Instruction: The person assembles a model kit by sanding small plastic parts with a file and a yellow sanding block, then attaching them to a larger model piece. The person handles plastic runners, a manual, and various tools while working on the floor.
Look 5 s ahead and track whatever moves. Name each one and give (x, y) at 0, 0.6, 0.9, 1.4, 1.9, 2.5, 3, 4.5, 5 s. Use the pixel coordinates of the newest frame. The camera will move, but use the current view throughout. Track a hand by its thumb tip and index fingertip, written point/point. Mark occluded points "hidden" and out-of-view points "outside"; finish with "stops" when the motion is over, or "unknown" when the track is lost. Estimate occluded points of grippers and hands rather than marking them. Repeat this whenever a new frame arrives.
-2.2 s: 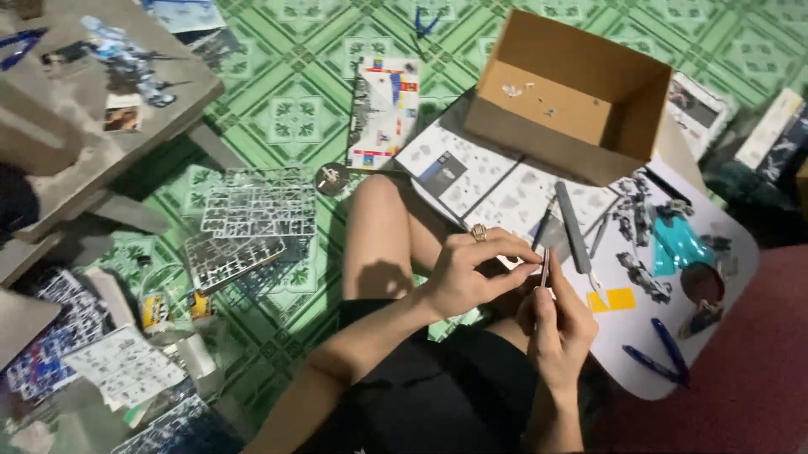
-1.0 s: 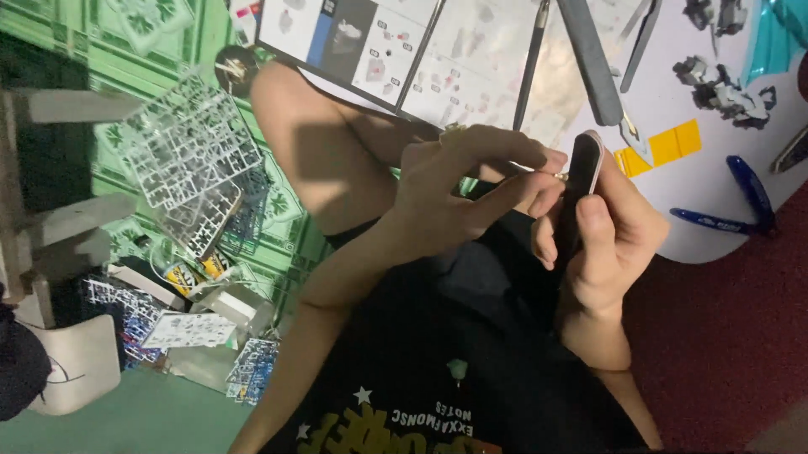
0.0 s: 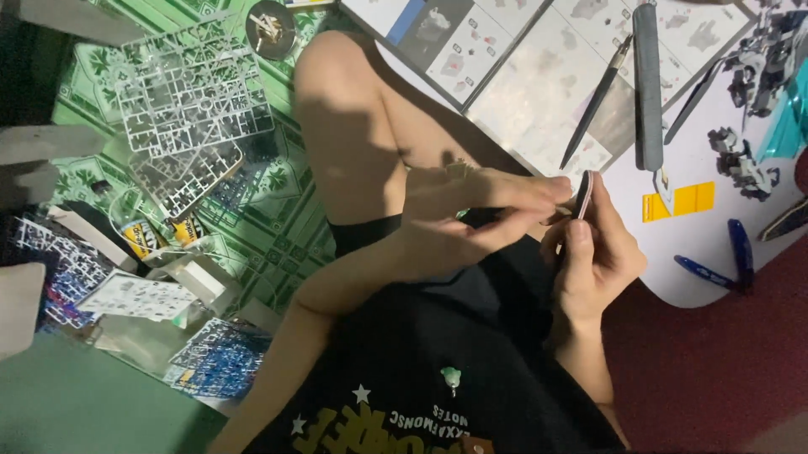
black sanding file: (582, 208) (596, 256) (595, 237) (569, 217) (591, 192) (584, 267) (591, 263) (543, 137) (571, 93)
tiny gold plastic part: (564, 209) (555, 236) (550, 233) (526, 217) (544, 197) (553, 255) hidden hidden hidden
white model sword with teal gem: (663, 188) (663, 188) (663, 188) (663, 188) (663, 188) (663, 188) (663, 188) (663, 188) (683, 178)
left hand: (545, 210)/(545, 205) (539, 246)/(548, 246) (532, 236)/(557, 232) (520, 221)/(535, 230) (522, 182)/(525, 170) (549, 262)/(556, 246) (578, 272)/(577, 259) (446, 127)/(445, 122) (448, 137)/(449, 120)
right hand: (583, 224)/(596, 180) (576, 247)/(625, 217) (549, 232)/(546, 233) (526, 215)/(528, 213) (556, 190)/(544, 196) (566, 245)/(542, 250) (551, 249)/(538, 248) (532, 173)/(539, 130) (647, 181)/(697, 132)

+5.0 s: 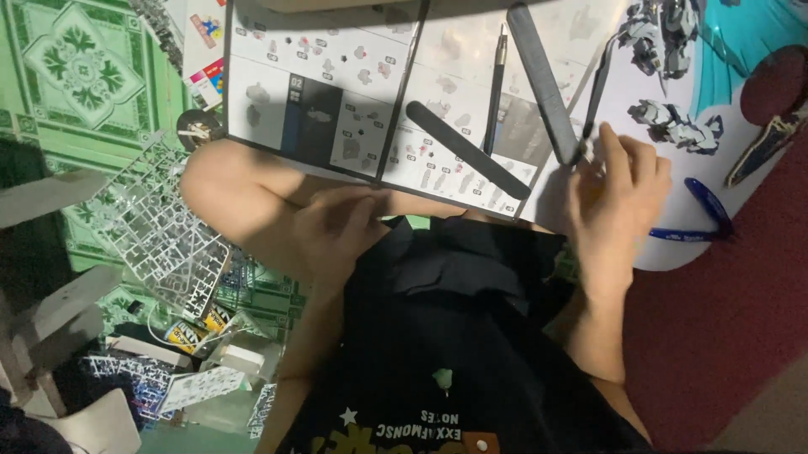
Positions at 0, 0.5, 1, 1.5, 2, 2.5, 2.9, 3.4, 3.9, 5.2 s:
tiny gold plastic part: hidden hidden (466, 248) (461, 255) (461, 253) (450, 271) hidden hidden hidden hidden
white model sword with teal gem: (602, 175) (619, 161) (548, 238) (546, 239) (549, 236) (533, 237) (519, 213) hidden hidden hidden
left hand: (370, 208)/(365, 194) (384, 211)/(372, 192) (447, 254)/(454, 238) (447, 263)/(452, 242) (444, 263)/(449, 249) (429, 281)/(440, 265) (438, 266)/(451, 251) (449, 254)/(454, 233) (445, 239)/(449, 222) (426, 230)/(431, 211)
right hand: (577, 177)/(603, 124) (618, 176)/(627, 169) (571, 250)/(577, 223) (580, 252)/(578, 221) (584, 242)/(583, 219) (579, 246)/(570, 230) (532, 227)/(533, 213) (503, 227)/(500, 216) (490, 221)/(490, 211) (472, 213)/(470, 203)

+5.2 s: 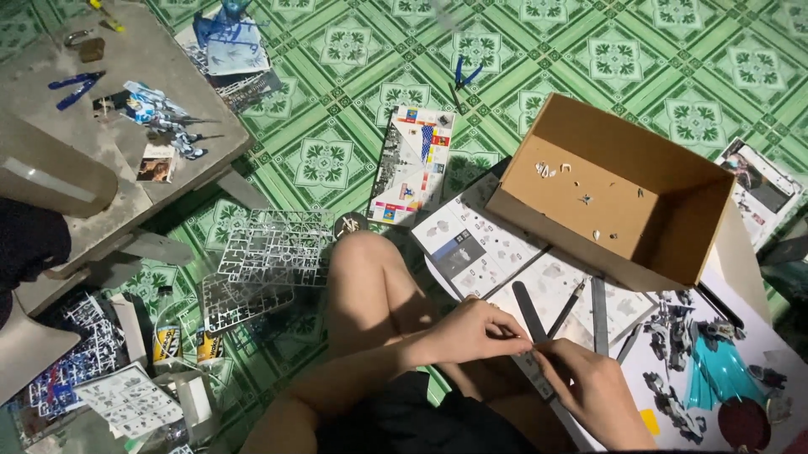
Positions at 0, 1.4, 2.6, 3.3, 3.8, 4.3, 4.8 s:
tiny gold plastic part: hidden hidden (526, 331) (512, 324) (501, 314) (490, 303) (514, 331)
white model sword with teal gem: hidden (525, 338) (555, 348) (555, 348) (545, 327) (575, 323) (590, 344)
left hand: (521, 349)/(526, 342) (511, 339)/(508, 345) (520, 340)/(526, 323) (525, 339)/(531, 330) (503, 368)/(507, 318) (520, 322)/(523, 316) (536, 339)/(544, 324)
right hand: (542, 365)/(541, 360) (539, 352)/(538, 335) (558, 354)/(559, 335) (543, 358)/(550, 322) (559, 353)/(573, 313) (561, 371)/(556, 349) (585, 348)/(574, 341)

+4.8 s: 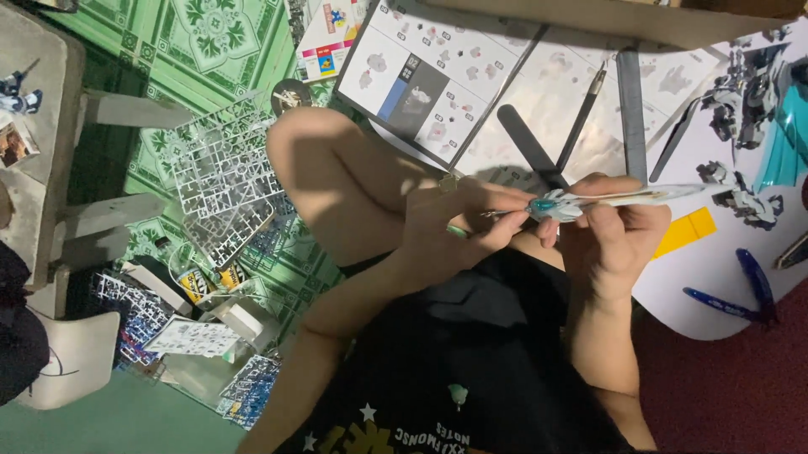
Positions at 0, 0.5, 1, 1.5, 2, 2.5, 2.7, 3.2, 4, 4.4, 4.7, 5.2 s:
tiny gold plastic part: (487, 214) hidden hidden hidden hidden hidden hidden (492, 243) (487, 229) (466, 210) (463, 213) (486, 256)
white model sword with teal gem: (603, 201) (616, 175) (621, 171) (603, 161) (601, 140) (570, 115) (482, 107) (504, 134) (459, 132) (448, 126) (460, 127) (498, 141)
flat yellow plastic tool: (682, 232) (682, 232) (682, 232) (682, 232) (682, 232) (682, 232) (682, 232) (682, 232) (682, 232) (674, 229) (669, 232) (711, 258)
black hobby knife: (581, 117) (581, 117) (581, 117) (581, 117) (581, 117) (581, 117) (581, 117) (592, 113) (591, 136) stops
left hand: (518, 219)/(523, 200) (533, 211)/(532, 196) (538, 204)/(539, 200) (530, 196)/(537, 172) (533, 180)/(540, 163) (534, 177)/(537, 153) (480, 152)/(455, 135) (480, 213)/(493, 180) (464, 199)/(476, 159) (447, 176)/(459, 141) (448, 179)/(467, 139) (476, 213)/(501, 170)
right hand: (598, 203)/(582, 189) (588, 193)/(592, 166) (559, 212)/(575, 172) (543, 199)/(564, 160) (542, 173)/(561, 144) (542, 174)/(557, 146) (574, 168)/(586, 148) (578, 133)/(601, 132) (617, 149)/(628, 126) (642, 243)/(692, 214) (641, 252)/(698, 207) (714, 251)/(715, 232)

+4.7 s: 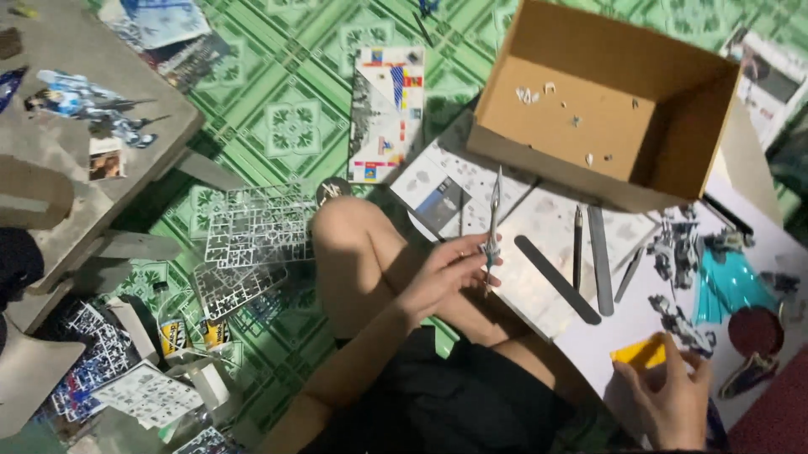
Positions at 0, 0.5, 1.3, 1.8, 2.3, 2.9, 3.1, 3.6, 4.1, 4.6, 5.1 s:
tiny gold plastic part: (486, 291) (505, 317) (534, 337) (530, 333) (531, 338) (535, 345) (531, 346) (544, 353) (540, 348) (536, 346) (543, 339)
white model sword with teal gem: (494, 230) (523, 237) (541, 254) (549, 264) (553, 272) (550, 272) (545, 269) (552, 270) (536, 268) (537, 265) (530, 263)
flat yellow plastic tool: (640, 354) (669, 353) (616, 336) (588, 340) (604, 360) (598, 352) (595, 349) (604, 352) (590, 361) (590, 363) (587, 355)
left hand: (481, 262)/(496, 240) (504, 281)/(521, 258) (529, 288)/(544, 286) (532, 294)/(549, 288) (535, 302)/(552, 297) (533, 307)/(548, 294) (529, 310)/(539, 297) (536, 314)/(541, 310) (527, 307)/(541, 301) stops
right hand: (620, 371)/(661, 340) (670, 349)/(670, 339) (613, 324)/(634, 324) (572, 338)/(584, 332) (585, 357)/(607, 354) (597, 348)/(594, 342) (590, 344)/(590, 343) (589, 345)/(590, 339) (569, 345)/(575, 337) (570, 348)/(570, 340) (568, 341)/(585, 342)

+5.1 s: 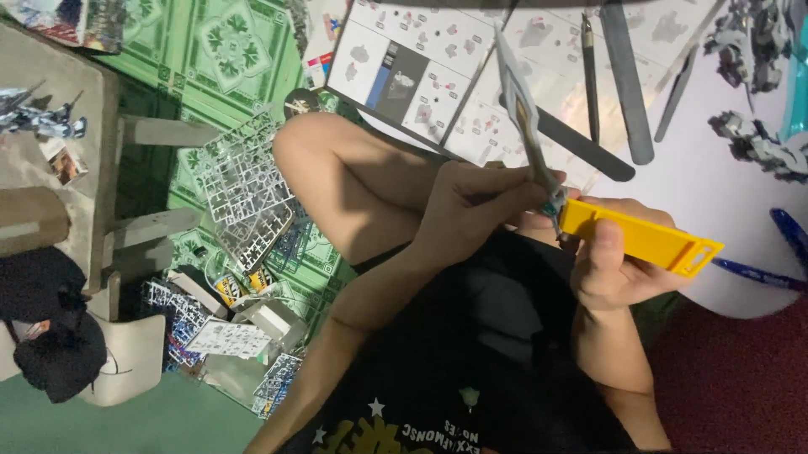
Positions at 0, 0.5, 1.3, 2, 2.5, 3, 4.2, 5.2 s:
white model sword with teal gem: (528, 136) (533, 136) (535, 138) (497, 167) (494, 159) (511, 159) (518, 142) (536, 142)
flat yellow plastic tool: (640, 238) (631, 237) (651, 222) (633, 208) (599, 235) (654, 236) (640, 194) (618, 184)
left hand: (534, 198)/(552, 180) (536, 197)/(550, 174) (536, 158)/(555, 148) (523, 195)/(548, 180) (511, 187)/(531, 171) (527, 199)/(552, 190) (536, 183)/(529, 191) (543, 176)/(539, 176)
right hand: (611, 224)/(637, 220) (600, 220)/(594, 211) (615, 211)/(602, 191) (612, 214)/(594, 191) (564, 222)/(573, 200) (610, 220)/(613, 201) (601, 192)/(609, 184) (590, 183)/(598, 185)

